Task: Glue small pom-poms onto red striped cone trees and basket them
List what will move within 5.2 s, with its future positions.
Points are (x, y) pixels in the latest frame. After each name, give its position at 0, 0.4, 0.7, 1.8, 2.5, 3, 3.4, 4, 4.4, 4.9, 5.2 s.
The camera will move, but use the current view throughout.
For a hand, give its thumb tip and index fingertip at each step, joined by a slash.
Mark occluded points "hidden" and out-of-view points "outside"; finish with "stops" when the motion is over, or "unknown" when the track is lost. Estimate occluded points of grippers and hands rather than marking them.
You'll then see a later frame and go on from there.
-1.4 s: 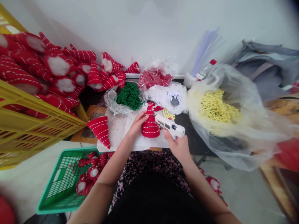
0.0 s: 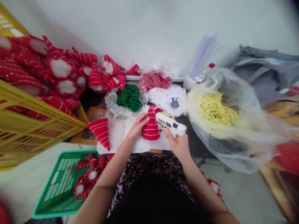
white hot glue gun: (171, 125) (171, 125) (171, 126) (187, 132) stops
small yellow pom-pom: hidden hidden hidden hidden hidden hidden (155, 113) (149, 116) stops
left hand: (150, 119)/(151, 115) (150, 118)/(151, 115) (150, 118)/(150, 115) (146, 116)/(146, 113) stops
right hand: (165, 130)/(163, 130) (165, 130)/(163, 130) (164, 131)/(163, 128) (187, 128)/(194, 138) (157, 117)/(153, 117) (161, 118)/(159, 119) (157, 116)/(154, 115) (150, 117)/(147, 118) (152, 116)/(148, 117) (163, 127)/(160, 129) (162, 130)/(160, 131)

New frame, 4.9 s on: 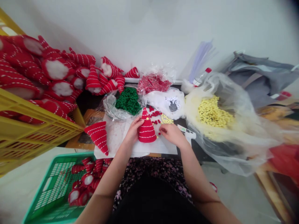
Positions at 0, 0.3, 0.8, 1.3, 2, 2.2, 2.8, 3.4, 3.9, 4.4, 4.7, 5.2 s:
small red pom-pom: (159, 134) (158, 133) (157, 129) (155, 124) (152, 121) (145, 126) hidden hidden hidden hidden hidden hidden
right hand: (162, 131)/(159, 132) (161, 133)/(159, 134) (160, 131)/(157, 131) (159, 126)/(155, 126) (153, 122)/(151, 123) (147, 126)/(145, 128) (157, 122)/(155, 123) (151, 135)/(150, 136) (154, 133)/(152, 133) (148, 135)/(148, 134) (155, 127)/(154, 128) (174, 103)/(170, 103)

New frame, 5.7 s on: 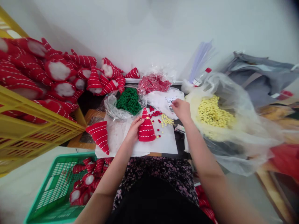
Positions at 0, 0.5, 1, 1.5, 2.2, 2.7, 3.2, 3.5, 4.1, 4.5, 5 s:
small white pom-pom: (171, 106) (147, 130) (149, 129) (148, 129) (147, 128) (150, 129) (150, 130) (151, 130) (145, 132) stops
small yellow pom-pom: (159, 136) (158, 136) (156, 135) (155, 128) (154, 127) hidden hidden hidden (152, 130) stops
small yellow pom-pom: hidden hidden hidden hidden (165, 126) (152, 129) (146, 131) (142, 132) (137, 132) stops
small green pom-pom: hidden hidden hidden hidden hidden hidden hidden hidden hidden (141, 108) (150, 110)
right hand: (171, 106)/(170, 104) (147, 130)/(145, 131) (157, 136)/(156, 138) (157, 129)/(156, 129) (166, 127)/(163, 127) (154, 129)/(152, 131) (143, 133)/(141, 137) (151, 110)/(149, 110) (139, 110)/(138, 110) (141, 110)/(140, 111) (151, 112)/(149, 110)

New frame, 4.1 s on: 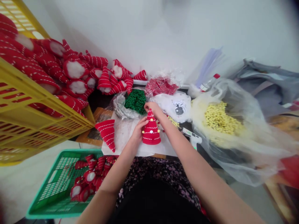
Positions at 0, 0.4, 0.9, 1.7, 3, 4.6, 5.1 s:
long translucent glue stick: hidden hidden hidden hidden hidden (206, 62) outside
small green pom-pom: hidden (147, 109) (157, 111) (155, 126) (157, 126) hidden hidden
right hand: (146, 111)/(144, 110) (147, 111)/(146, 111) (159, 113)/(156, 111) (157, 126)/(152, 127) (165, 117)/(162, 117) (200, 68)/(204, 68) outside/(288, 65)

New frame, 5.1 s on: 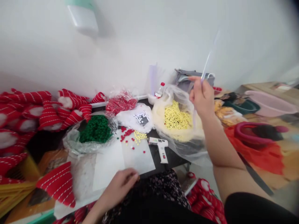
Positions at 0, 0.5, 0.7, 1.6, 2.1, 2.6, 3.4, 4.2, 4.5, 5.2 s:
red striped cone tree: (60, 182) (60, 182) (60, 182) (60, 182) (60, 182) (60, 182) (60, 182) (68, 178) (96, 164) (122, 149)
white hot glue gun: (160, 146) (159, 144) (157, 148) (154, 150) (153, 150) (154, 154) (168, 156) (176, 160) (171, 161) (163, 162)
long translucent glue stick: (208, 61) (195, 160) (194, 171) (188, 178) (188, 174) (189, 175) (192, 175) (210, 181) (210, 178) (204, 180)
left hand: (136, 177)/(137, 181) (159, 156)/(157, 146) (154, 159)/(152, 149) (153, 163)/(149, 154) (153, 163)/(148, 155) (153, 167)/(150, 160) (112, 189)/(119, 177) (58, 179)/(58, 176) (90, 156)/(96, 156) (122, 141)/(120, 139)
right hand: (195, 80)/(187, 78) (197, 162)/(190, 158) (192, 169)/(186, 166) (182, 173)/(176, 169) (182, 169)/(178, 169) (180, 167)/(177, 172) (162, 164)/(158, 160) (170, 166)/(166, 164) (169, 169)/(165, 171) (157, 169)/(156, 168)

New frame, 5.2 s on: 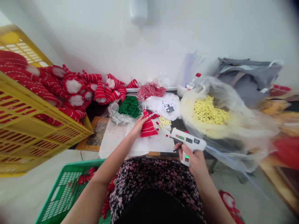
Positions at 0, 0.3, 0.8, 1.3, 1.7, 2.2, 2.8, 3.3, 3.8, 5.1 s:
white hot glue gun: (188, 141) (182, 136) (165, 132) (166, 130) (163, 125) (164, 125) (174, 129) (173, 137) (168, 141) (174, 138)
long translucent glue stick: (236, 166) (222, 159) (200, 153) (198, 151) (196, 145) (197, 145) (204, 151) (229, 171) (225, 171) (215, 168)
left hand: (150, 117)/(148, 117) (151, 116)/(149, 115) (153, 126)/(148, 112) (153, 127)/(148, 112) (152, 124)/(149, 113) (153, 124)/(148, 113) (146, 120)/(147, 115) (148, 118)/(150, 116) stops
right hand: (181, 145)/(178, 146) (176, 138)/(174, 137) (160, 134)/(159, 130) (162, 132)/(160, 130) (159, 127)/(158, 127) (160, 127)/(158, 125) (169, 131)/(166, 129) (169, 140)/(166, 146) (163, 144)/(165, 152) (168, 141)/(165, 143)

